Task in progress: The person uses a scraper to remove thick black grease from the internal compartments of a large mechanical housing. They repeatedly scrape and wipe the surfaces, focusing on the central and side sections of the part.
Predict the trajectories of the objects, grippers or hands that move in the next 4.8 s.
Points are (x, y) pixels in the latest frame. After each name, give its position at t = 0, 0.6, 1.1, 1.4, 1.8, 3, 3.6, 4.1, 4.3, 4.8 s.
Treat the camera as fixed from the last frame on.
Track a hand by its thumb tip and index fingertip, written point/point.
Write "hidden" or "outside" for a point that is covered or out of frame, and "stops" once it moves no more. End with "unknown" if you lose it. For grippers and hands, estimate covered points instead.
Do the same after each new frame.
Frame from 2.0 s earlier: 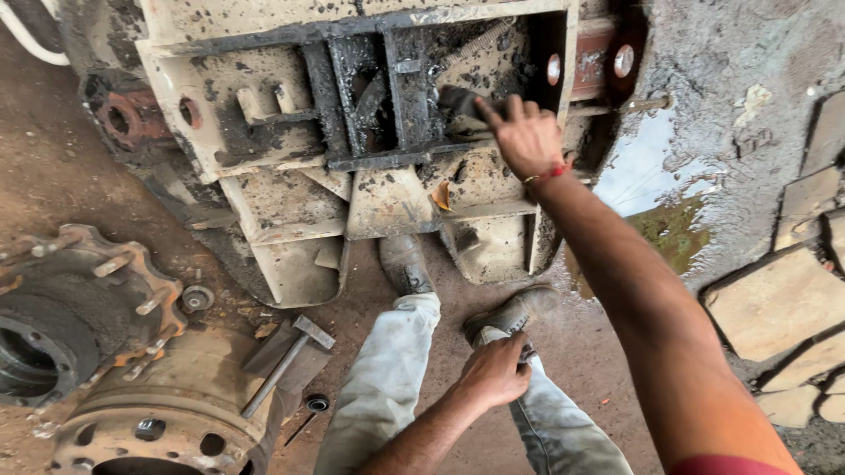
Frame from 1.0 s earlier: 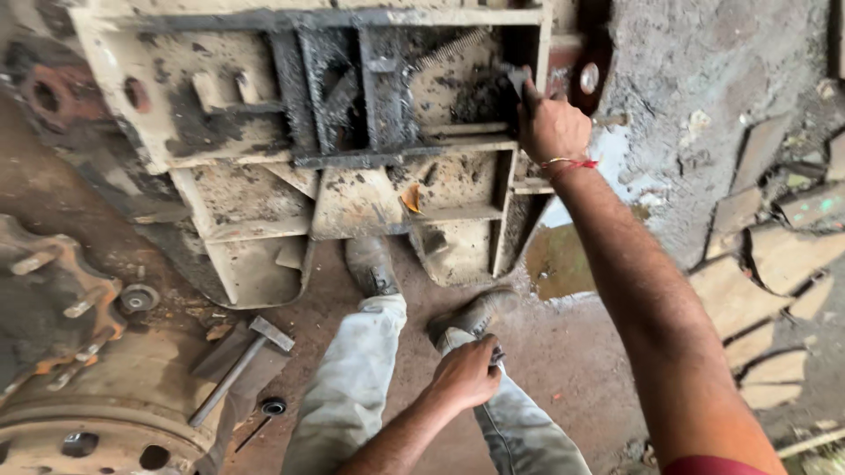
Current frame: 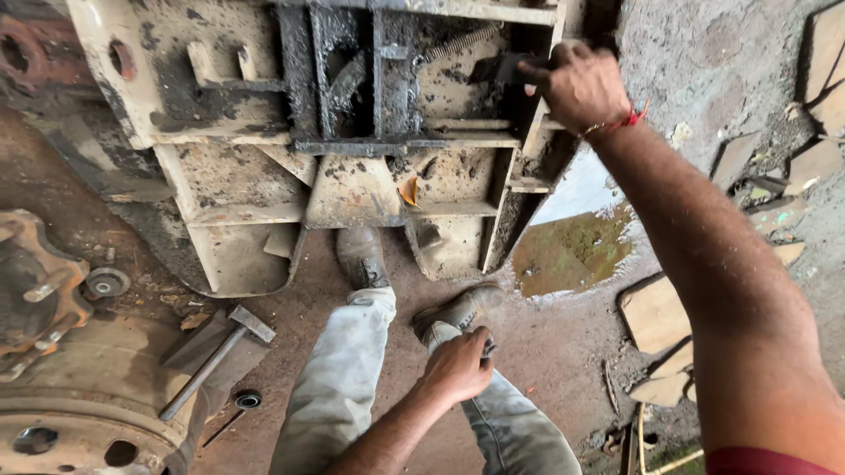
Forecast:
metal scraper with red cloth-wrapped handle: (518, 70) (498, 135) (522, 141) (512, 125) hidden (555, 107) (523, 137) (528, 143) (548, 123) (503, 134)
left hand: (484, 357)/(481, 347) (483, 356)/(479, 344) (480, 327)/(477, 310) (431, 213)/(437, 191) (408, 200)/(412, 183) (401, 211)/(406, 197) (409, 217)/(415, 206) (410, 214)/(413, 205) (406, 213)/(410, 205) (425, 197)/(428, 191)
right hand: (544, 99)/(520, 73) (522, 152)/(497, 130) (516, 173)/(525, 145) (511, 154)/(515, 124) unknown

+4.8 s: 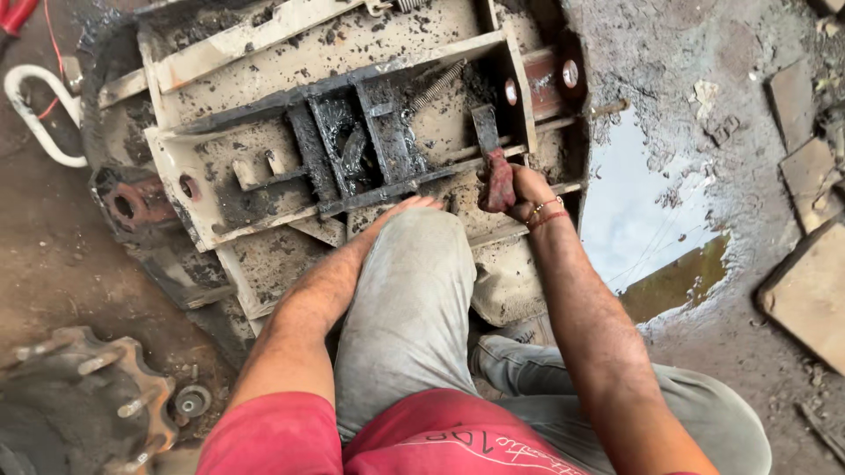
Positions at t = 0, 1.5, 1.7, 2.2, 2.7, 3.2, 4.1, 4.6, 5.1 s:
metal scraper with red cloth-wrapped handle: (494, 156) (503, 150) (493, 152) (499, 137) (475, 122) (484, 125) (465, 70) outside (482, 20)
left hand: (441, 225)/(442, 218) (453, 204)/(457, 186) (457, 205)/(458, 187) (456, 206)/(460, 187) (457, 205)/(458, 190) (456, 208)/(457, 194) (446, 203)/(452, 193) (449, 212)/(445, 204) (441, 191)/(442, 183)
right hand: (503, 158)/(494, 157) (510, 156)/(506, 159) (503, 155)/(498, 155) (507, 146)/(500, 148) (484, 125)/(475, 125) (489, 131)/(483, 131) (472, 78)/(467, 81) outside (490, 28)/(480, 28)

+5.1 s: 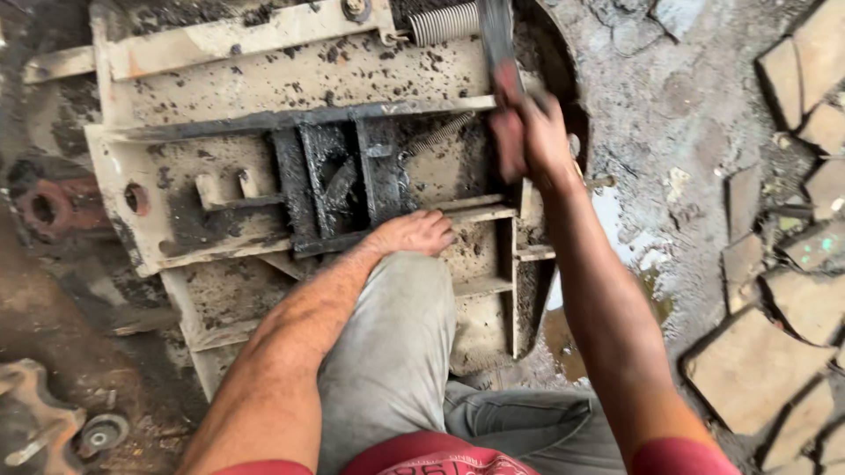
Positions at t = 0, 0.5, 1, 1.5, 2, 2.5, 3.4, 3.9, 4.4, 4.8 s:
metal scraper with red cloth-wrapped handle: (506, 82) (458, 192) (448, 189) (482, 188) (500, 205) (489, 190) (502, 202) (432, 176) (371, 162) (360, 153)
left hand: (438, 237)/(440, 229) (445, 245)/(451, 233) (443, 250)/(448, 238) (444, 250)/(450, 238) (437, 248)/(445, 237) (428, 239)/(447, 241) (437, 247)/(445, 239) (442, 252)/(445, 236) (433, 256)/(434, 252) (443, 253)/(449, 235)
right hand: (512, 92)/(502, 89) (466, 189)/(462, 198) (455, 185)/(451, 190) (483, 193)/(478, 190) (491, 200)/(492, 197) (507, 199)/(521, 206) (510, 213)/(513, 215) (439, 196)/(444, 171) (406, 178)/(374, 145) (393, 161)/(353, 142)

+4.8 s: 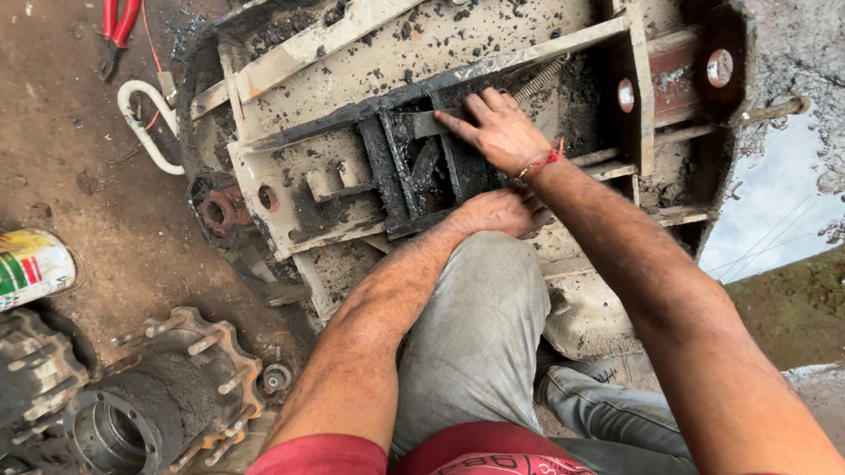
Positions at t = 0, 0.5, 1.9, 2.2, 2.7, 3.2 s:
metal scraper with red cloth-wrapped handle: (446, 123) (458, 101) hidden outside outside (490, 116)
left hand: (543, 220)/(551, 200) (540, 218)/(552, 207) (538, 209)/(534, 204) (536, 210)/(535, 203) (525, 215)/(535, 205) (535, 216)/(541, 199)
right hand: (481, 126)/(438, 113) (445, 132)/(442, 108) unknown

